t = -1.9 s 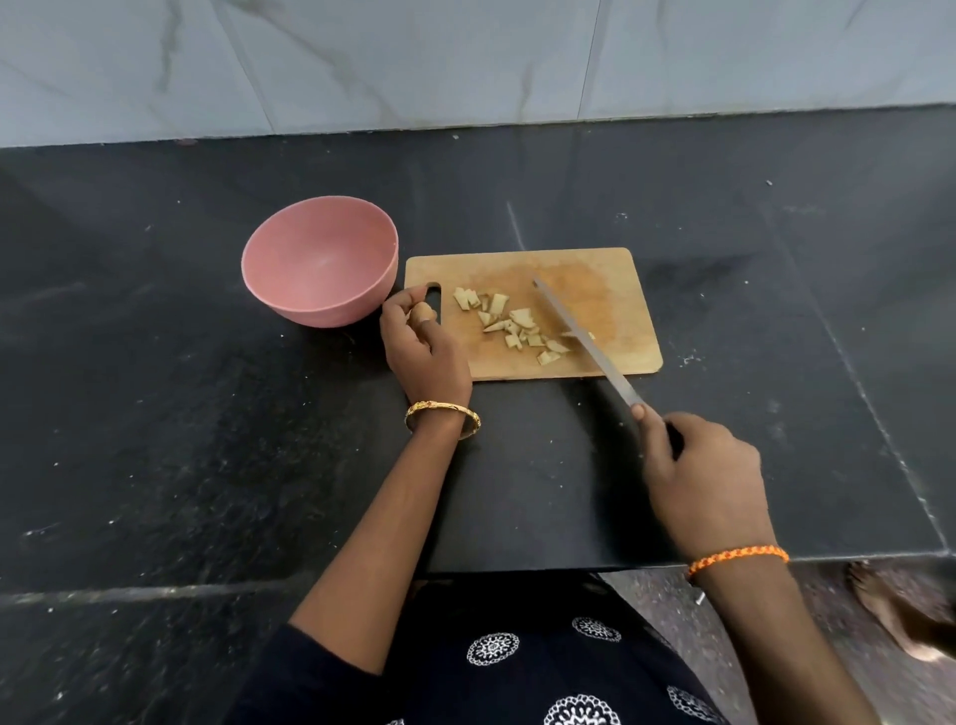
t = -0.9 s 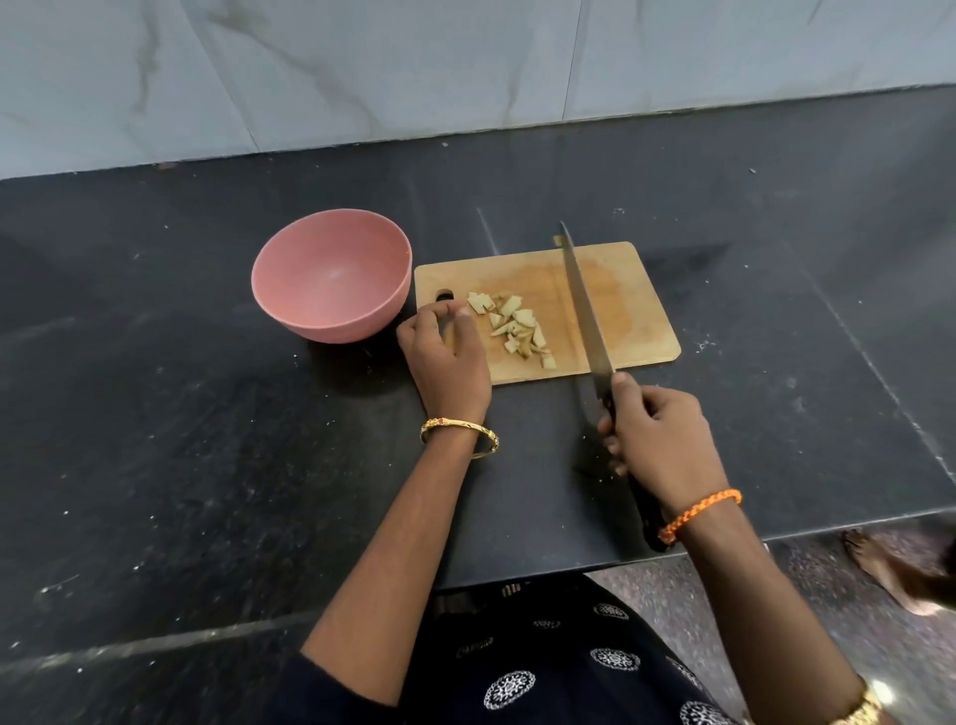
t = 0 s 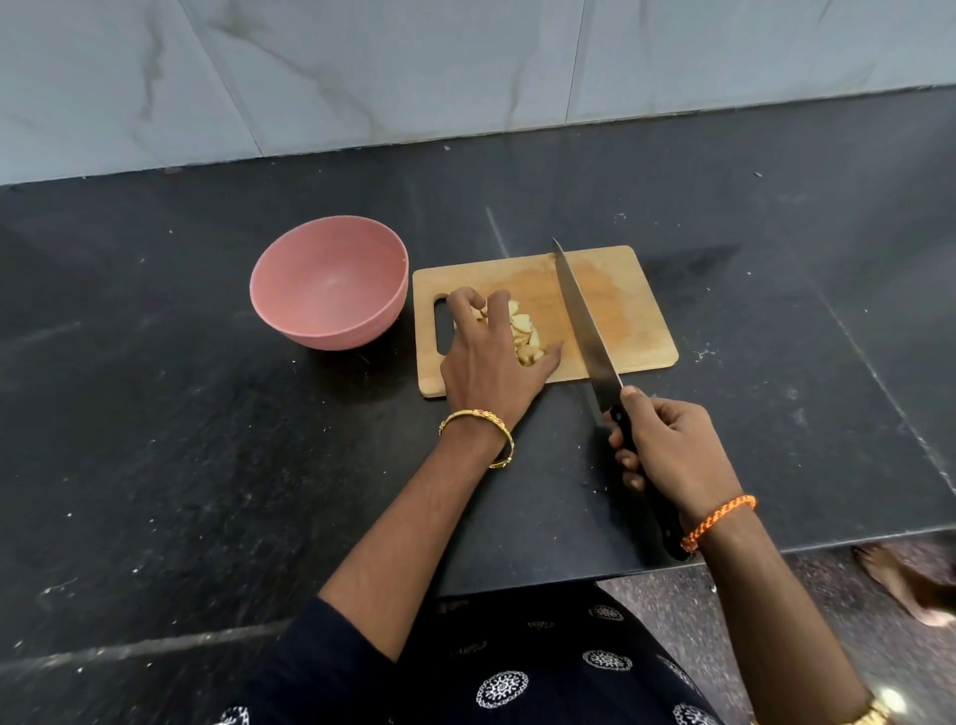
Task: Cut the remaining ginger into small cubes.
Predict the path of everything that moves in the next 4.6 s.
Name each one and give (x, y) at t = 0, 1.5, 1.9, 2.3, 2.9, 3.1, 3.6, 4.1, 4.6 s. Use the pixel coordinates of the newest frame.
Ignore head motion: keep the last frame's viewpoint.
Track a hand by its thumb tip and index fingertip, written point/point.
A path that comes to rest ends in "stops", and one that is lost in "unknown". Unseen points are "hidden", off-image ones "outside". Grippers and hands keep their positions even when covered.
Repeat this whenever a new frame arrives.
kitchen knife with black handle: (605, 381) (622, 393) (640, 391) (669, 363) (674, 354) (607, 355) (698, 341) (668, 344) (648, 331)
unpeeled ginger chunk: hidden hidden hidden (576, 272) (492, 269) (496, 284) (600, 290) (585, 294) (577, 303)
left hand: (557, 340)/(505, 301) (533, 234)/(514, 249) (509, 290)/(495, 282) (597, 274)/(573, 256) (474, 236)/(479, 246) (475, 261)/(457, 251) (616, 279)/(594, 265) (613, 313)/(583, 265) (597, 321)/(574, 271)
right hand: (623, 383)/(604, 431) (653, 408)/(638, 457) (674, 403)/(666, 454) (697, 380)/(684, 428) (695, 363)/(714, 417) (634, 361)/(649, 415) (719, 343)/(709, 394) (690, 336)/(678, 385) (665, 327)/(662, 372)

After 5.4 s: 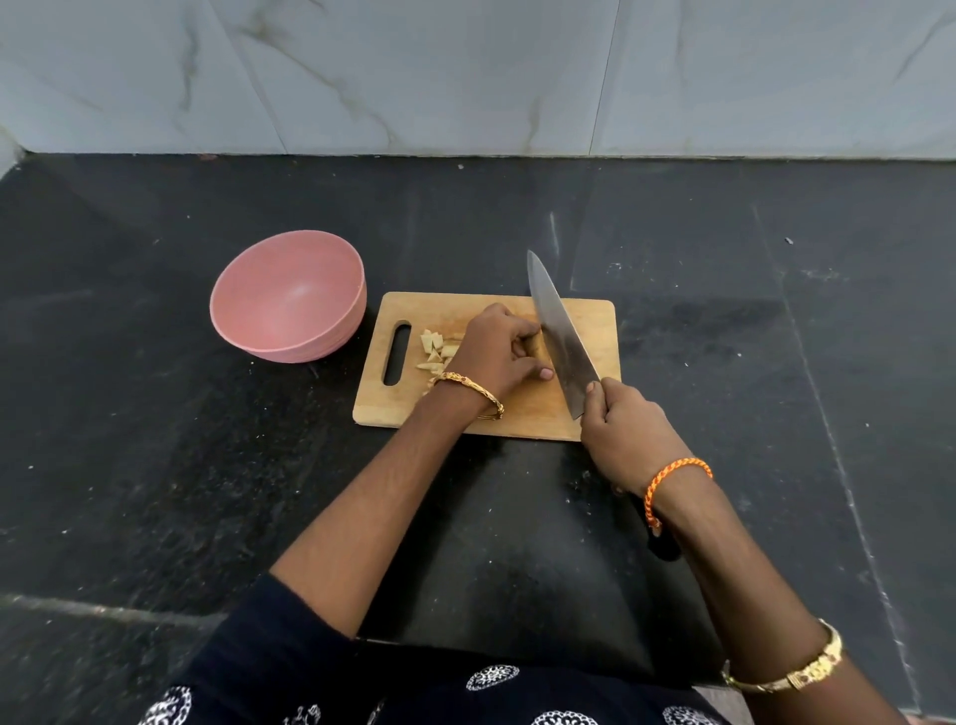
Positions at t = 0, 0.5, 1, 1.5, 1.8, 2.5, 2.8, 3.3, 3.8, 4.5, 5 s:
kitchen knife with black handle: (578, 381) (585, 433) (595, 403) (576, 383) (573, 381) (614, 442) (581, 394) (574, 388) (587, 426) (618, 474) (615, 462)
right hand: (588, 378)/(582, 412) (593, 452)/(599, 473) (609, 402)/(603, 447) (581, 387)/(584, 415) (578, 398)/(581, 407) (624, 447)/(621, 491) (587, 391)/(582, 420) (577, 402)/(582, 418) (591, 451)/(596, 462) (631, 487)/(629, 543) (628, 461)/(619, 509)

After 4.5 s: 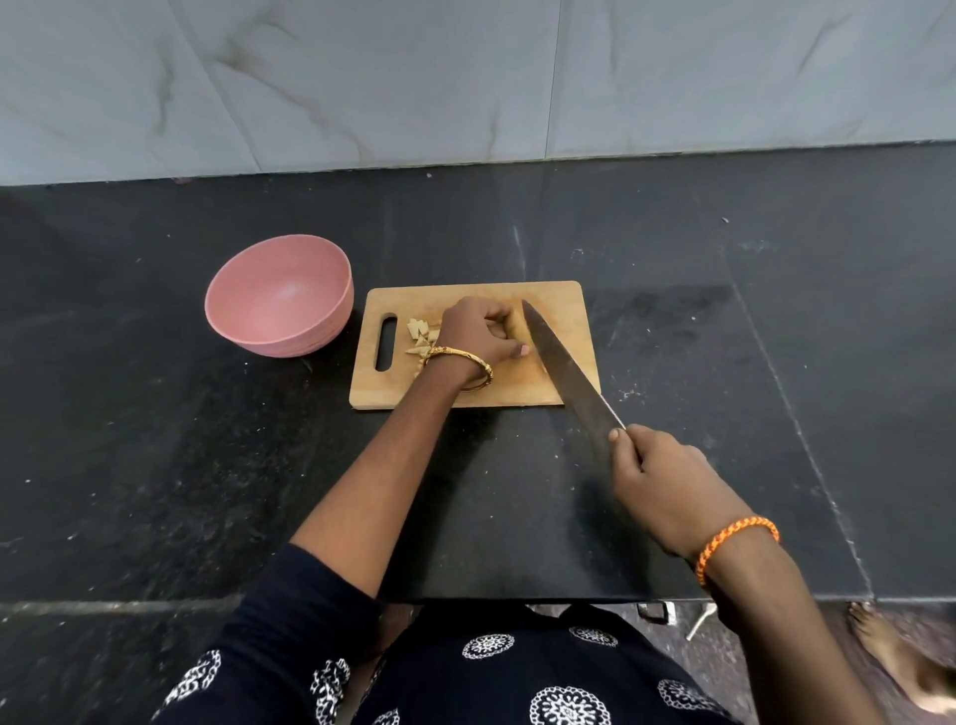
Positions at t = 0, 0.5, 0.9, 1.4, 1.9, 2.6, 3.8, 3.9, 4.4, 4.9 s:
kitchen knife with black handle: (597, 417) (594, 410) (579, 397) (589, 389) (595, 407) (596, 405) (577, 405) (562, 404) (548, 384) (568, 378)
left hand: (529, 348)/(509, 310) (525, 350)/(517, 308) (518, 283)/(522, 264) (511, 303)/(525, 286) (537, 340)/(515, 308) (532, 326)/(509, 310) (512, 356)/(505, 331) (515, 361)/(505, 320) (520, 367)/(501, 320) (523, 360)/(504, 313)
right hand: (610, 427)/(613, 475) (606, 409)/(602, 450) (590, 399)/(587, 437) (598, 392)/(593, 424) (603, 409)/(597, 445) (599, 412)/(589, 445) (587, 411)/(577, 447) (572, 405)/(567, 439) (555, 381)/(556, 414) (579, 381)/(577, 421)

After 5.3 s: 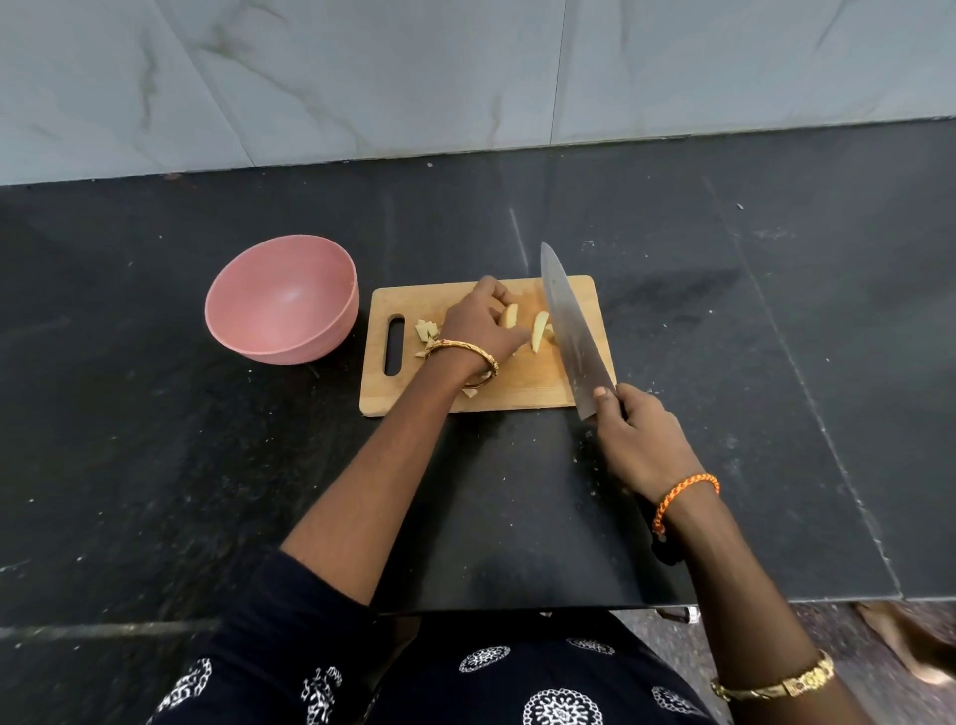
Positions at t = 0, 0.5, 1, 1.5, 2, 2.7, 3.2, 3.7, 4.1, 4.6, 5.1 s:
kitchen knife with black handle: (592, 383) (580, 386) (553, 369) (545, 365) (547, 367) (567, 386) (542, 372) (537, 381) (564, 409) (550, 382) (542, 373)
unpeeled ginger chunk: (509, 315) (515, 328) (512, 336) stops
left hand: (526, 334)/(513, 301) (541, 354)/(521, 334) (528, 361)/(504, 311) (526, 354)/(502, 333) (519, 353)/(502, 324) (520, 358)/(504, 316) (521, 356)/(503, 319) (518, 358)/(500, 343) (518, 355)/(501, 328) stops
right hand: (601, 383)/(597, 424) (589, 385)/(587, 424) (561, 363)/(555, 396) (547, 368)/(545, 390) (549, 367)/(549, 381) (579, 390)/(580, 432) (545, 379)/(546, 404) (541, 393)/(544, 411) (577, 418)/(578, 460) (555, 389)/(552, 418) (542, 380)/(543, 401)

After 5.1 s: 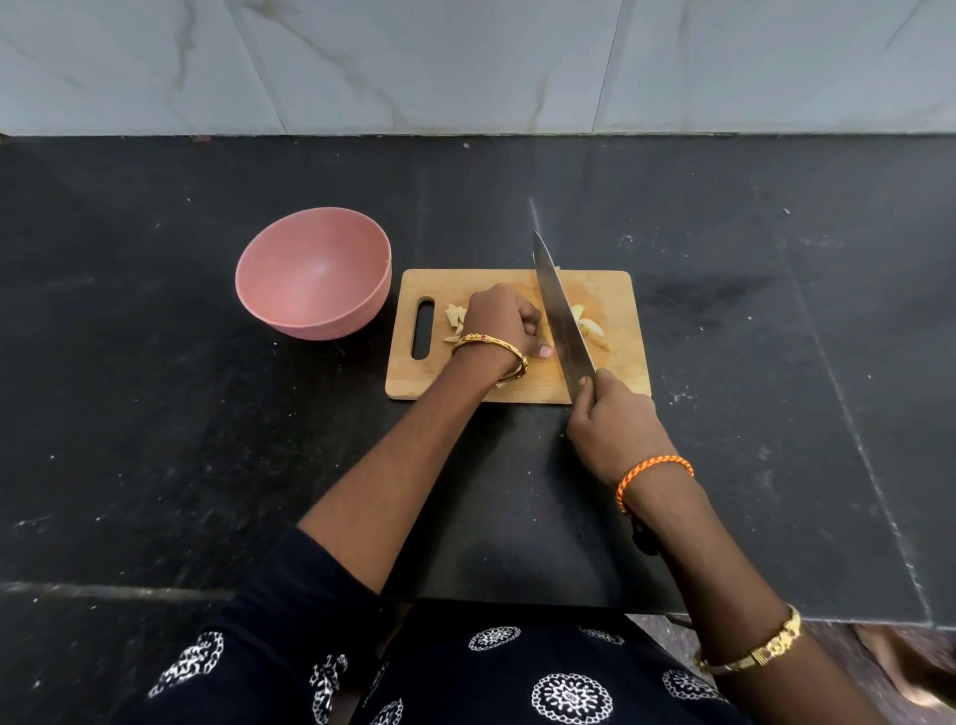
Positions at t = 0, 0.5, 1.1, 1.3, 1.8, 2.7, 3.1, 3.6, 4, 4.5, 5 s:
kitchen knife with black handle: (577, 368) (573, 382) (645, 435) (635, 440) (626, 436) (603, 407) (581, 390) (577, 386) (621, 420) (656, 390) (650, 391)
left hand: (554, 345)/(533, 317) (549, 349)/(535, 331) (547, 350)/(539, 335) (550, 317)/(540, 301) (546, 324)/(539, 323) (538, 339)/(532, 315) (541, 335)/(529, 315) (536, 338)/(531, 318) (537, 336)/(530, 318) (531, 278)/(557, 260) (521, 299)/(527, 291)
right hand: (577, 375)/(574, 397) (574, 385)/(575, 409) (650, 442)/(646, 486) (642, 441)/(641, 485) (635, 439)/(637, 483) (614, 410)/(611, 450) (587, 393)/(583, 424) (574, 408)/(577, 416) (628, 422)/(630, 466) (654, 404)/(664, 441) (651, 407)/(656, 440)

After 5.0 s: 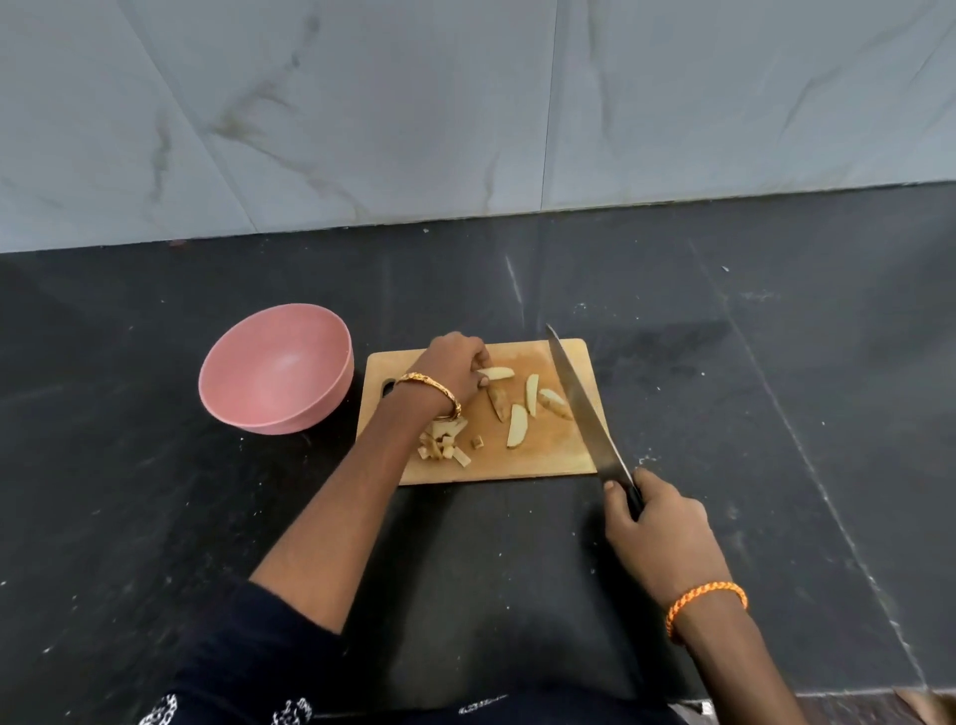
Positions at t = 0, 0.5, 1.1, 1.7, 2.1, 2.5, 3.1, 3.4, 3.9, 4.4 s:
kitchen knife with black handle: (609, 460) (608, 445) (630, 442) (631, 436) (628, 439) (625, 436) (629, 442) (602, 442) (589, 420) (578, 417)
bunch of pale ginger slices: (496, 372) (508, 371) (522, 391) (534, 371) (546, 380) (537, 385) (549, 378) (548, 376) (542, 375) (539, 375)
left hand: (482, 374)/(488, 365) (491, 369)/(503, 363) (519, 388)/(534, 380) (514, 366)/(523, 352) (534, 375)/(539, 361) (527, 377)/(515, 360) (538, 366)/(539, 357) stops
right hand: (612, 476)/(621, 511) (609, 466)/(614, 491) (627, 457)/(629, 483) (629, 455)/(631, 481) (626, 452)/(622, 473) (626, 450)/(621, 477) (628, 453)/(620, 477) (612, 447)/(615, 498) (594, 426)/(592, 458) (593, 432)/(591, 445)

